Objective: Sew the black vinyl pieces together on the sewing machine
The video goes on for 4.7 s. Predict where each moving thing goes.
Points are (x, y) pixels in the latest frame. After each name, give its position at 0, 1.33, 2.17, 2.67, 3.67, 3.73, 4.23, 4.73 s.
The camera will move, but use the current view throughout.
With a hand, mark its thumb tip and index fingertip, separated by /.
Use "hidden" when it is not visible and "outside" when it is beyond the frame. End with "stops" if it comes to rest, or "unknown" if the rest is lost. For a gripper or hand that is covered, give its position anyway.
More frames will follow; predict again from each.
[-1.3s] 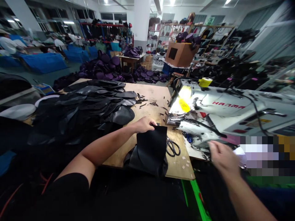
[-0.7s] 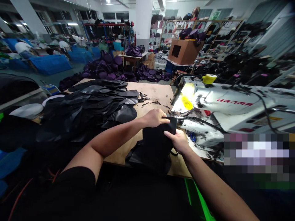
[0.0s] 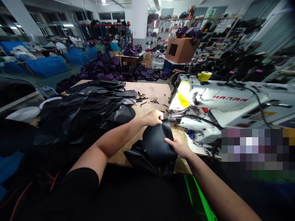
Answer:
black vinyl band piece: (156, 146) (158, 143) (159, 141) (158, 135) (156, 140) (156, 140) (156, 138) (154, 131)
left hand: (160, 122)/(161, 122) (166, 118)/(168, 116) unknown
right hand: (163, 139)/(163, 141) (169, 121)/(171, 128) (170, 119)/(169, 123) (170, 121)/(169, 126) (170, 134)/(168, 136) (169, 134)/(167, 136) (171, 131)/(168, 132) (172, 124)/(170, 126)

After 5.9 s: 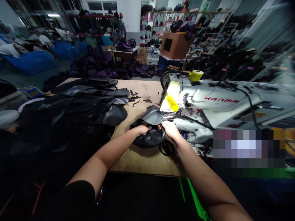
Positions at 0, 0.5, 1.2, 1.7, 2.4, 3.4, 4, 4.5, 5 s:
black vinyl band piece: (150, 129) (150, 128) (153, 135) (150, 141) (144, 136) (151, 138) (143, 123) (143, 122) (155, 129)
left hand: (152, 125)/(152, 126) (154, 128)/(154, 128) (175, 175)/(174, 175) (159, 123)/(158, 121) (159, 121)/(157, 122) (161, 121)/(160, 120) unknown
right hand: (162, 122)/(162, 127) (160, 129)/(159, 126) (162, 127)/(163, 125) (162, 123)/(162, 129) (162, 121)/(161, 127) (162, 124)/(160, 126) (162, 123)/(158, 122) (161, 130)/(159, 130) (160, 134)/(158, 135)

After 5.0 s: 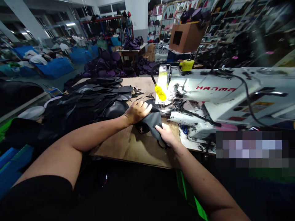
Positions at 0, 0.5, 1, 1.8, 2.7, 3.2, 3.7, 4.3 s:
black vinyl band piece: (150, 121) (145, 113) (145, 110) (146, 111) (148, 120) (149, 115) (142, 113) (131, 123)
black-handled scissors: (162, 144) (162, 144) (162, 144) (162, 144) (162, 144) (162, 139) (154, 121) (159, 137)
left hand: (146, 110)/(150, 108) (154, 127)/(153, 130) (160, 119)/(158, 120) (160, 119)/(156, 120) (156, 112)/(155, 113) (149, 105)/(148, 106) (135, 105)/(134, 108) (126, 100)/(123, 104)
right hand: (156, 126)/(154, 127) (156, 124)/(154, 126) (157, 116)/(157, 118) (159, 119)/(159, 121) (159, 113)/(157, 116) (167, 147)/(165, 138) (153, 116)/(154, 119) (148, 129)/(153, 120)

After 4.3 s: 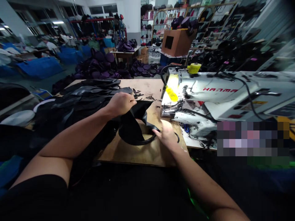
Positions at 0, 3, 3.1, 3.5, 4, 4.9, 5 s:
black vinyl band piece: (137, 125) hidden hidden (143, 127) (148, 128) (136, 120) (141, 116)
rounded black vinyl panel: hidden (151, 164) (152, 165) (150, 156) (158, 164) (153, 147) (153, 147)
left hand: (135, 102)/(131, 106) (131, 133)/(132, 129) (131, 135)/(133, 135) (140, 140)/(139, 142) (139, 131)/(138, 129) (129, 112)/(135, 115) (129, 111)/(136, 113)

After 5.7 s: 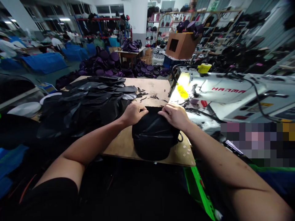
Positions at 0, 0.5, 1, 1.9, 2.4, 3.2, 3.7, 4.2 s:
black vinyl band piece: (153, 152) (155, 151) (153, 153) (152, 146) (152, 143) (143, 122) (140, 121) (142, 126)
rounded black vinyl panel: (154, 128) (157, 128) (155, 132) (153, 123) (155, 120) (152, 106) (154, 106) (150, 106)
left hand: (148, 111)/(147, 113) (151, 112)/(146, 115) (151, 115)/(153, 114) (166, 110)/(165, 110) (168, 107)/(168, 107) (168, 132)/(164, 129) (147, 133)/(147, 136) (163, 116)/(164, 113)
right hand: (159, 112)/(163, 114) (164, 111)/(169, 116) (163, 118)/(162, 118) (170, 117)/(172, 122) unknown

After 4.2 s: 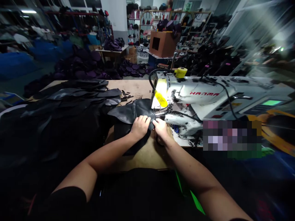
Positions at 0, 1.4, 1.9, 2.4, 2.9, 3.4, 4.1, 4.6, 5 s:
black vinyl band piece: (127, 136) (136, 152) (145, 153) (154, 145) (150, 138) (134, 155) (148, 154) (149, 141) (149, 136)
rounded black vinyl panel: (134, 113) (136, 115) (138, 114) (138, 113) (136, 109) (143, 115) (139, 114) (137, 108) (137, 104)
left hand: (148, 122)/(149, 119) (155, 118)/(155, 119) (155, 128)/(155, 129) unknown

